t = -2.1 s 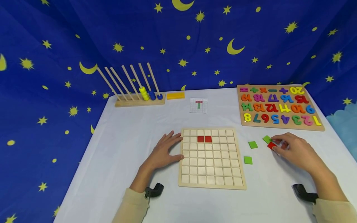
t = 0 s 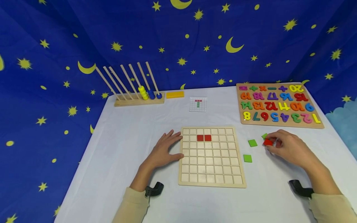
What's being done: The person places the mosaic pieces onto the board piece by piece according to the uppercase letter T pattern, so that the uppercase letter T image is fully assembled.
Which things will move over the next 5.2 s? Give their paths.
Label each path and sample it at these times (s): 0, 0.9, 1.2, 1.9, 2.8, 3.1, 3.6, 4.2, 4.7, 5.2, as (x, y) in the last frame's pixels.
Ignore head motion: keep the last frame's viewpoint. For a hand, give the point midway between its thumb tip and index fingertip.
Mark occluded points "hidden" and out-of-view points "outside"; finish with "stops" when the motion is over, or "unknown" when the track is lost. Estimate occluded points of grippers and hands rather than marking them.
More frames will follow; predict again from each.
red square mosaic tile: (268, 142) (265, 142) (263, 142) (259, 141) (257, 141) (255, 142) (252, 141) (250, 141) (246, 141) (243, 139)
right hand: (265, 144) (262, 144) (260, 144) (256, 143) (254, 143) (252, 143) (249, 143) (247, 143) (244, 142) (240, 141)

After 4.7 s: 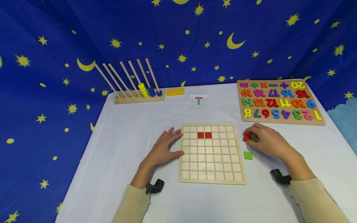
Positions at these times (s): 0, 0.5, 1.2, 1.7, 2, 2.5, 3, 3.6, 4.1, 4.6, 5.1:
red square mosaic tile: (247, 138) (243, 137) (238, 136) (235, 135) (233, 135) (228, 134) (222, 133) (216, 134) stops
right hand: (244, 140) (240, 139) (236, 137) (232, 138) (230, 137) (225, 136) (218, 135) (213, 136) (213, 136) (225, 132) (239, 134)

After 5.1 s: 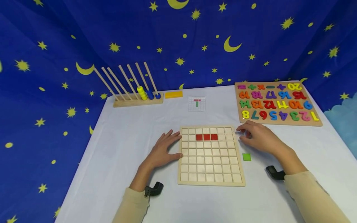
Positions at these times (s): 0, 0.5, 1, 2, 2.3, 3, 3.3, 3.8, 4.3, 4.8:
green square mosaic tile: (265, 135) (265, 135) (265, 135) (263, 136) (261, 136) (257, 137) (255, 137) (252, 138) (247, 138) (242, 139)
right hand: (237, 136) (250, 135) (260, 135) (260, 138) (259, 137) (254, 138) (253, 139) (249, 139) (245, 140) (240, 141)

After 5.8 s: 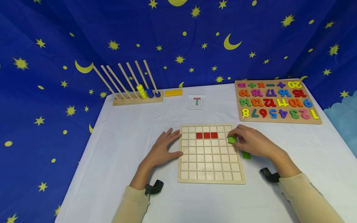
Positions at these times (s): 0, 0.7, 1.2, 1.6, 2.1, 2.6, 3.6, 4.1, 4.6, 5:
green square mosaic tile: (232, 140) (228, 141) (225, 141) (222, 141) (218, 141) (211, 140) (207, 142) stops
right hand: (229, 142) (225, 143) (222, 143) (219, 143) (214, 143) (208, 141) (205, 142) (223, 137) (237, 137) (245, 138)

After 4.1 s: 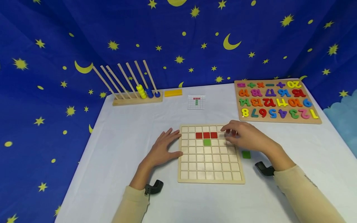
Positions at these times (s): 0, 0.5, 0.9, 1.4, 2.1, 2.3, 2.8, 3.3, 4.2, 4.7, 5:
green square mosaic tile: (251, 139) (251, 139) (251, 139) (251, 140) (249, 141) (248, 141) (244, 142) (240, 143) (232, 144) (228, 144) (226, 145)
right hand: (222, 136) (236, 137) (245, 138) (250, 141) (247, 142) (246, 142) (242, 144) (237, 144) (230, 146) (226, 146) (224, 147)

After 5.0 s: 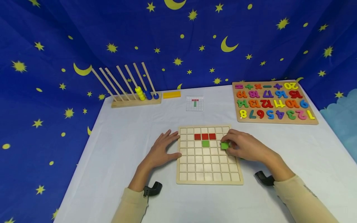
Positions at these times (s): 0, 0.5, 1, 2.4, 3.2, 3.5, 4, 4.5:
green square mosaic tile: (224, 146) (222, 147) (220, 148) (212, 150) (208, 150) stops
right hand: (222, 148) (220, 149) (218, 149) (210, 151) (206, 151) (204, 152) (205, 151) (211, 147)

